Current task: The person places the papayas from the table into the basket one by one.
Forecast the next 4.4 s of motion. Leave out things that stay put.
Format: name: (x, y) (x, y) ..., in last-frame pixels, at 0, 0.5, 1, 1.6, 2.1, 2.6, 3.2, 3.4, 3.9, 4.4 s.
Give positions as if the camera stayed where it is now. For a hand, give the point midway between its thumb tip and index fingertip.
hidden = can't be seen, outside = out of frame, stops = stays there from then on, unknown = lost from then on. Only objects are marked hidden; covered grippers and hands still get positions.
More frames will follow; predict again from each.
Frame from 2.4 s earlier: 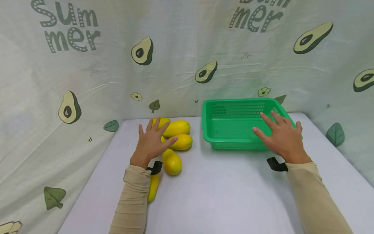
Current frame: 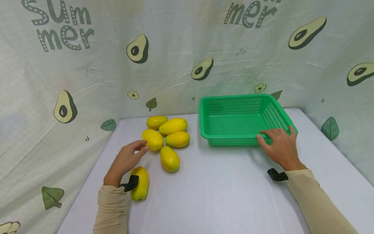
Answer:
yellow papaya: (140, 183) (140, 183) (147, 183) (148, 182) (148, 181) (151, 177) (155, 168) (156, 163) (166, 152) (172, 140)
left hand: (147, 146) (144, 155) (146, 164) (149, 170) (150, 167) (150, 165) (147, 159) (147, 155) (157, 147) (163, 138)

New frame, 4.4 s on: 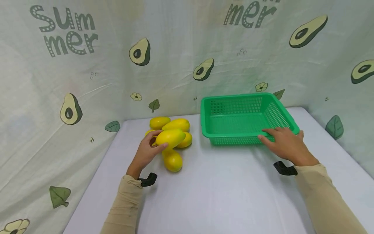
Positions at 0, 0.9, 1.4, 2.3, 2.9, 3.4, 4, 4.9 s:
yellow papaya: (170, 138) (186, 127) (198, 121) (219, 113) (232, 118) (239, 116) (253, 130) (253, 130)
left hand: (165, 138) (185, 127) (196, 120) (216, 111) (232, 114) (240, 112) (239, 108) (221, 113)

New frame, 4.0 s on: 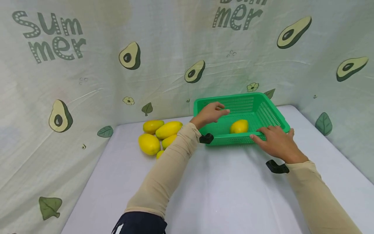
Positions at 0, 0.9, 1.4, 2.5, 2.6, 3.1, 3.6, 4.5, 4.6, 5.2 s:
yellow papaya: (160, 155) (160, 155) (160, 155) (160, 155) (160, 155) (165, 162) (165, 165) (167, 164) stops
left hand: (230, 109) (212, 115) (198, 121) (165, 140) (165, 143) (162, 152) (168, 162) (169, 166) (169, 165) (172, 163)

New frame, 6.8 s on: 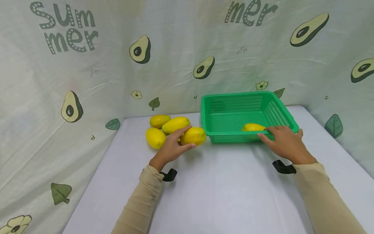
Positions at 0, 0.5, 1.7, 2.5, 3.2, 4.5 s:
yellow papaya: (193, 136) (193, 127) (205, 116) (211, 112) (220, 108) (226, 104)
left hand: (194, 136) (193, 125) (206, 113) (213, 109) (222, 104) (229, 100)

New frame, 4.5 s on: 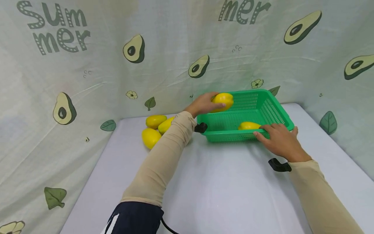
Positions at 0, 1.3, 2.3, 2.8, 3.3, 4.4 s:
yellow papaya: (221, 102) (220, 128) stops
left hand: (224, 98) (204, 103) (180, 118) (179, 129) (181, 136) (183, 139)

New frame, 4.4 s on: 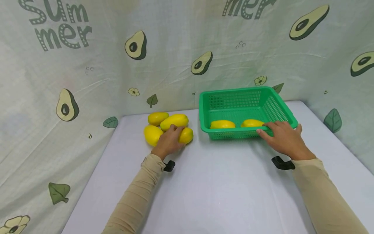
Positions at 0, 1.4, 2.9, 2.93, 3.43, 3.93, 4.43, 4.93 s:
yellow papaya: (184, 136) (188, 126) (200, 106) (200, 106) (205, 103) (210, 103) (213, 101) (217, 99)
left hand: (185, 137) (187, 122) (199, 100) (199, 100) (205, 97) (210, 98) (214, 96) (218, 95)

